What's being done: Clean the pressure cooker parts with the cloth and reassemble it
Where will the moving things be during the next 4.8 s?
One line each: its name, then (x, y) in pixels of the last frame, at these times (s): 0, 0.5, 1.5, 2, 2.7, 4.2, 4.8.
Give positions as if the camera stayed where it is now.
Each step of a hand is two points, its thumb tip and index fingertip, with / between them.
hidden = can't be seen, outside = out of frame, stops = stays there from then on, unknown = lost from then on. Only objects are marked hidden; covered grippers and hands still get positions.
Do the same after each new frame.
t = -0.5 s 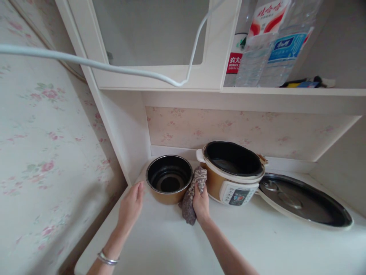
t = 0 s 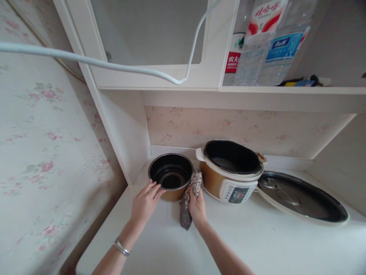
left hand: (162, 192)/(161, 186) (156, 186)/(157, 179) (164, 191)/(165, 186) (164, 190)/(165, 186) (164, 190)/(165, 186) (156, 176)/(157, 172) (161, 179)/(165, 173)

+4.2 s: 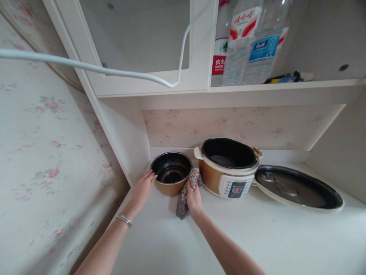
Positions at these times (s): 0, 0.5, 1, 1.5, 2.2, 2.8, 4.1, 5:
gray patterned cloth: (186, 192) (185, 194) (185, 193) (185, 191) (179, 214) (208, 202) (244, 148) (249, 147)
left hand: (156, 176)/(158, 173) (161, 179)/(165, 173) (166, 180)/(167, 174) (159, 174)/(161, 170) (171, 195)/(171, 191) (193, 183)/(198, 186) (230, 154)/(234, 156) (253, 147)/(253, 147)

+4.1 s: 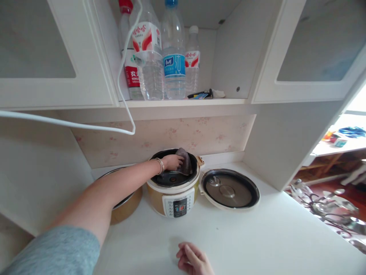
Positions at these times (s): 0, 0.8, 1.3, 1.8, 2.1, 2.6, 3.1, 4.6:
gray patterned cloth: (184, 161) (187, 161) (189, 166) (174, 159) (178, 160) (175, 176) (150, 169) outside
left hand: (176, 168)/(178, 170) (193, 158)/(193, 159) (184, 174)/(189, 171) (171, 168)/(171, 172) (176, 164)/(175, 165) (172, 172)/(178, 167) (140, 154)/(149, 154) (84, 212)/(86, 211)
right hand: (187, 244)/(178, 248) (189, 242)/(181, 247) (188, 243)/(180, 247) (188, 243)/(179, 247) (188, 242)/(180, 246) (189, 246)/(181, 248) (191, 255)/(184, 254) (150, 269)/(148, 263)

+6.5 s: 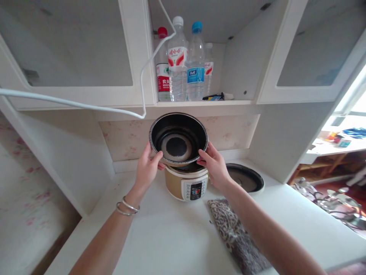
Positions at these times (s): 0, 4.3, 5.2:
gold inner pot with black interior: (178, 140) (187, 159) hidden
pressure cooker lid: (245, 179) hidden (182, 156)
left hand: (163, 153)/(155, 140) (167, 227)/(172, 227) (166, 226)/(172, 229)

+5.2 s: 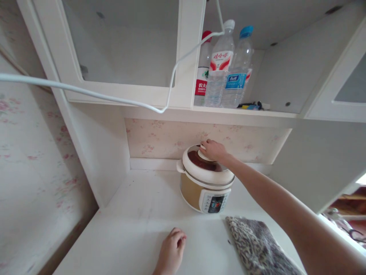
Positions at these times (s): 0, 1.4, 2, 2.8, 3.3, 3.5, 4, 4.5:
left hand: (183, 236)/(188, 242) (179, 182)/(182, 169) stops
right hand: (200, 148)/(202, 146) (203, 149)/(204, 147) (203, 150)/(203, 149) (204, 150)/(204, 148) (202, 148)/(202, 147) (202, 149)/(202, 147) (202, 149)/(203, 147) (208, 148)/(206, 147)

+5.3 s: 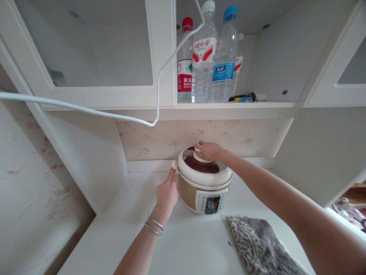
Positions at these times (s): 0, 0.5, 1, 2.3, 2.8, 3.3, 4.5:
gray patterned cloth: (260, 247) (260, 247) (260, 247) (221, 142) (205, 144) (224, 168) (205, 158)
left hand: (171, 184)/(175, 169) (170, 185)/(174, 169) (170, 185)/(174, 169) (183, 162)/(185, 157) (183, 162)/(185, 157) (184, 162)/(185, 157) (203, 156)/(201, 149)
right hand: (195, 151)/(195, 148) (194, 154)/(194, 150) (203, 162)/(199, 154) (225, 146)/(219, 136) (205, 143)/(204, 146) (214, 162)/(213, 152) (221, 217)/(220, 231)

